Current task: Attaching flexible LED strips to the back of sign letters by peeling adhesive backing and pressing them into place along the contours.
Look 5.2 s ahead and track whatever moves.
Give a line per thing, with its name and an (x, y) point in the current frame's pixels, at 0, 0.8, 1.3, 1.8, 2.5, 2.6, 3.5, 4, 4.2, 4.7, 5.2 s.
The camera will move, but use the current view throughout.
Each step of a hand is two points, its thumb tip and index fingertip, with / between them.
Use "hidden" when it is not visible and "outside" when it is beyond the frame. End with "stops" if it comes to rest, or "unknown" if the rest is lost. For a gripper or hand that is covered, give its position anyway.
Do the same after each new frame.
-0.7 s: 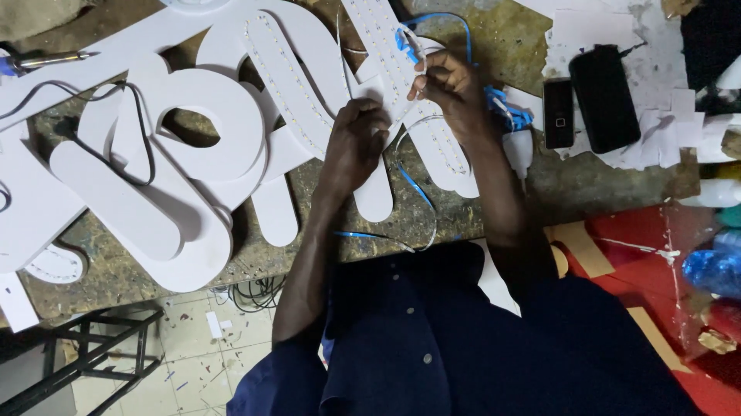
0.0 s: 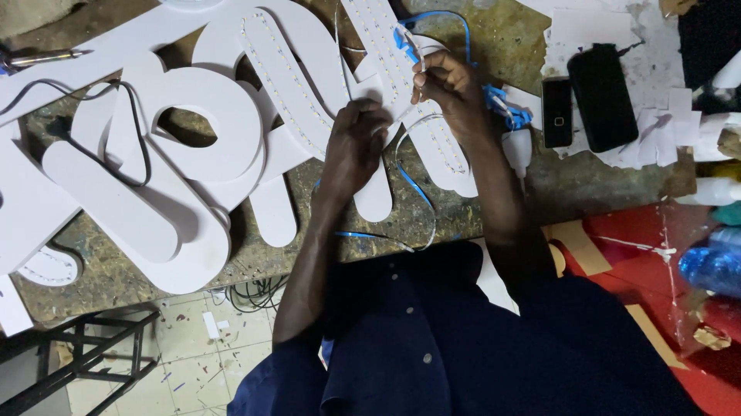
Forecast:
white LED strip with blue peel-off backing: (415, 64) (412, 73) (414, 72) (409, 66) (397, 76) (397, 77) (395, 92) (393, 94) stops
white Y-shaped sign letter with LEDs: (376, 106) (366, 116) (368, 116) (364, 115) stops
left hand: (381, 131)/(389, 123) (393, 133)/(384, 103) (398, 124)/(383, 113) (404, 114)/(392, 71) (368, 88)/(376, 79) (372, 95)/(377, 84) (384, 129)/(385, 127) (386, 130)/(385, 129) (384, 133)/(384, 134) (383, 138)/(385, 139) (381, 144)/(383, 142)
right hand: (413, 79)/(417, 74) (409, 81)/(413, 67) (412, 77)/(416, 71) (402, 89)/(403, 62) (407, 101)/(399, 76) (412, 98)/(399, 69) (415, 100)/(402, 97) (416, 99)/(405, 101) (416, 99)/(403, 103) (415, 98)/(402, 104) (418, 118)/(404, 119)

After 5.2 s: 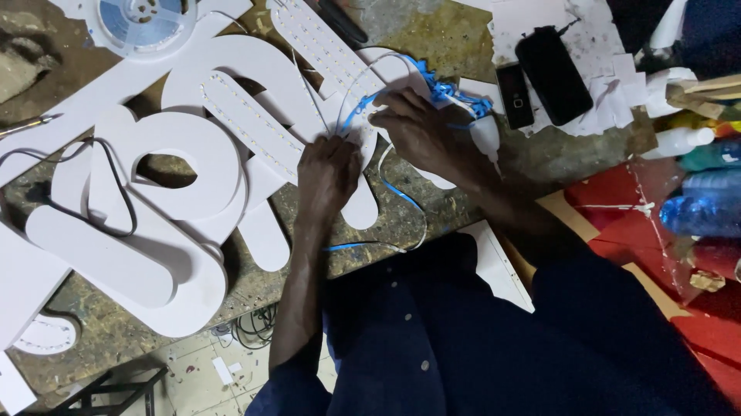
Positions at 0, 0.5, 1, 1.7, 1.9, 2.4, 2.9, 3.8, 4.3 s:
white LED strip with blue peel-off backing: (359, 111) (351, 131) (363, 133) (283, 231) (290, 229) (344, 244) (349, 221) (314, 221) (347, 256)
left hand: (355, 155)/(357, 153) (323, 180)/(322, 186) (318, 186)/(318, 180) (219, 216)/(229, 221) (204, 244)/(222, 240) (360, 165)/(345, 148) (336, 176)/(325, 167) (91, 240)/(49, 231) (368, 171)/(354, 149)
right hand: (385, 124)/(372, 128) (392, 135)/(380, 128) (415, 104)/(407, 97) (350, 245)/(337, 254) (381, 154)/(371, 149) (373, 126)/(364, 127) (376, 135)/(368, 140) (369, 141)/(357, 146) (397, 153)/(369, 137)

